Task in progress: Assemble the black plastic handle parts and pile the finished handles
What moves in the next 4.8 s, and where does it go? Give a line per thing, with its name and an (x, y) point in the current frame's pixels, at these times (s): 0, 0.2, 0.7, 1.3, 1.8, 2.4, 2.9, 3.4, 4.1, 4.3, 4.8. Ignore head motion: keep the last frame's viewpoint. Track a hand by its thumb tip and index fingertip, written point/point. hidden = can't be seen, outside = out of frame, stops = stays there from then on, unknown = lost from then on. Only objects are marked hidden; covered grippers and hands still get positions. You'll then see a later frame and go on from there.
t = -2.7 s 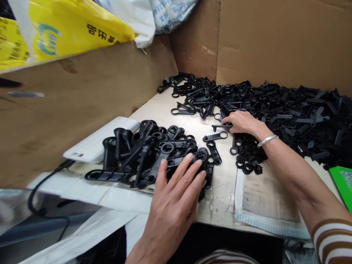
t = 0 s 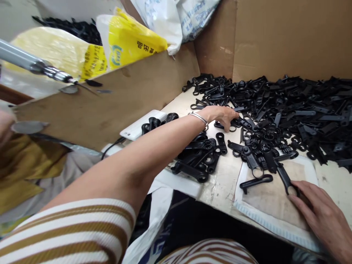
black plastic handle: (285, 179) (285, 178) (286, 179) (285, 178) (286, 179) (310, 182) (337, 186) (279, 204) (263, 195) (258, 197) (251, 193)
black plastic handle: (224, 126) (224, 126) hidden hidden hidden (314, 205) (288, 172) stops
right hand: (293, 201)/(290, 185) (292, 197)/(291, 183) (291, 196)/(290, 182) (292, 196)/(291, 182) (292, 195)/(291, 182) (304, 199)/(300, 188) (351, 215)/(351, 205) (304, 161)/(295, 155) (310, 201)/(296, 194) (298, 203)/(287, 193) (293, 211)/(291, 195)

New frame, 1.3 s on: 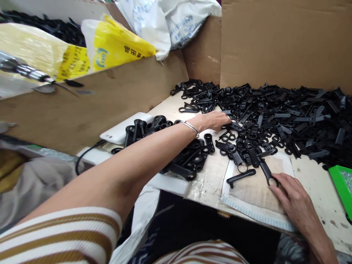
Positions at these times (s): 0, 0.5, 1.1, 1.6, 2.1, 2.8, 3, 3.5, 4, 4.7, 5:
black plastic handle: (267, 172) (268, 173) (286, 173) (306, 173) (258, 191) (246, 186) (242, 188) (236, 184) (238, 184) (247, 189) (190, 161)
black plastic handle: hidden hidden (285, 188) (267, 165) stops
small black plastic ring: hidden hidden hidden hidden hidden (278, 192) (274, 190) (272, 191) (242, 175) (248, 187) (188, 157)
left hand: (220, 125)/(226, 126) (220, 124)/(227, 124) (257, 172)/(262, 177) (253, 176)/(262, 170) (262, 194)/(268, 202) (258, 200)/(259, 173) (257, 203)/(255, 171) (244, 192)/(253, 178) (242, 193)/(248, 168) (239, 203)/(248, 180) (179, 167)/(191, 149)
right hand: (273, 187)/(272, 175) (273, 187)/(272, 176) (282, 189)/(280, 180) (317, 195)/(316, 188) (280, 154)/(273, 150) (285, 188)/(276, 184) (277, 192)/(269, 185) (270, 197)/(269, 183) (247, 185)/(239, 171) (248, 195)/(244, 187) (240, 181)/(236, 168)

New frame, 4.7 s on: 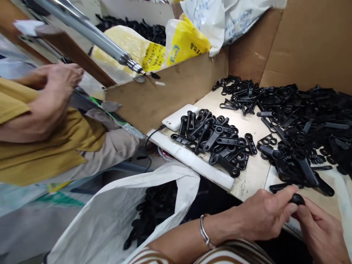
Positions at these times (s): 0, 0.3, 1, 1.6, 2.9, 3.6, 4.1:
black plastic handle: (294, 200) (250, 160) (220, 148) (202, 141) stops
black plastic handle: hidden hidden (268, 152) (273, 152) (282, 158) (295, 187) (298, 185)
small black plastic ring: (298, 199) (254, 156) hidden hidden hidden hidden hidden
small black plastic ring: hidden hidden hidden hidden hidden (317, 157) (327, 216)
left hand: (297, 214)/(301, 192) (248, 165)/(255, 149) (211, 130)/(213, 118) (243, 151)/(250, 144) (292, 167)/(287, 161) (288, 171)/(299, 184) (304, 191)/(312, 189)
right hand: (294, 206)/(286, 196) (293, 190)/(286, 175) (273, 132)/(266, 134) (285, 158)/(277, 151) (327, 164)/(322, 151) (319, 161)/(318, 159) (334, 232)/(325, 218)

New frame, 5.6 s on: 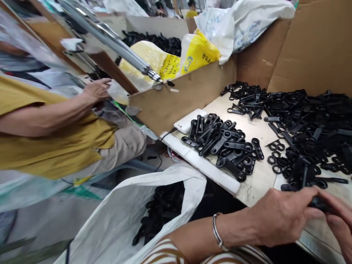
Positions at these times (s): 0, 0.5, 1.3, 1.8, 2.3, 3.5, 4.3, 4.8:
black plastic handle: (316, 203) (203, 116) (199, 128) stops
black plastic handle: hidden hidden hidden hidden outside (339, 219) (247, 157) (213, 134)
small black plastic ring: (318, 202) (205, 115) hidden hidden hidden hidden hidden hidden
small black plastic ring: hidden hidden (325, 163) outside outside (342, 219) hidden hidden
left hand: (328, 218)/(326, 201) (218, 128)/(221, 123) (256, 151)/(256, 144) (331, 180)/(329, 189) outside (338, 226)/(346, 213) unknown

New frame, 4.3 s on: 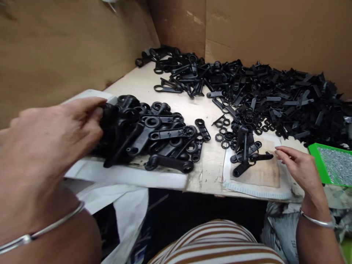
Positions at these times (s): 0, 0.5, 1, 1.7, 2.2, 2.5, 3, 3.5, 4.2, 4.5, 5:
black plastic handle: (242, 168) (242, 168) (250, 162) (255, 173) (254, 172) (252, 171) (250, 168) (254, 172) (137, 111) (134, 116) (130, 123)
black plastic handle: (178, 146) (110, 127) (110, 127) (110, 127) (110, 127) (110, 127) (110, 127) hidden hidden hidden hidden
black plastic handle: (262, 157) (262, 157) (285, 161) hidden hidden hidden hidden hidden hidden hidden hidden
small black plastic ring: hidden hidden hidden (268, 129) (270, 157) (271, 158) (255, 159) (258, 169) (140, 109) hidden hidden
right hand: (278, 151)/(275, 149) (263, 145)/(259, 139) (280, 164)/(274, 161) (267, 131)/(263, 127) (273, 155)/(265, 156) (270, 160)/(264, 157) (258, 166)/(253, 156) (268, 176)/(265, 160) (240, 127)/(234, 127) (235, 108)/(231, 112) (231, 104)/(230, 107)

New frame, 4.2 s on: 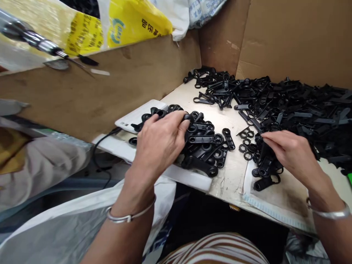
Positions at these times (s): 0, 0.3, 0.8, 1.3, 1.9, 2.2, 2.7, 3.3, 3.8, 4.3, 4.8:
black plastic handle: (184, 119) (182, 122) (178, 127) (174, 132) (174, 132) (174, 132) (174, 132) (174, 132) hidden hidden hidden
black plastic handle: hidden hidden hidden (283, 162) (269, 190) (269, 187) (269, 183) (270, 191) (197, 127) hidden hidden
small black plastic ring: hidden hidden hidden hidden (291, 170) (293, 171) (275, 173) (274, 189) (199, 126) hidden hidden
small black plastic ring: hidden hidden hidden hidden hidden hidden hidden hidden hidden (288, 138) (308, 175)
left hand: (186, 122)/(190, 118) (187, 120)/(188, 114) (194, 128)/(196, 119) (279, 169)/(290, 152) (282, 192)/(283, 179) (281, 192)/(280, 177) (280, 195)/(286, 172) (271, 198)/(279, 179) (195, 132)/(198, 117) (205, 118)/(210, 118) (254, 122)/(254, 127)
right hand: (266, 140)/(260, 140) (260, 122)/(256, 125) (257, 117)/(255, 120) (304, 149)/(294, 148) (294, 168)/(287, 168) (291, 173)/(285, 169) (277, 182)/(275, 169) (274, 192)/(262, 181) (242, 150)/(244, 155) (285, 140)/(285, 133) (308, 180)/(302, 169)

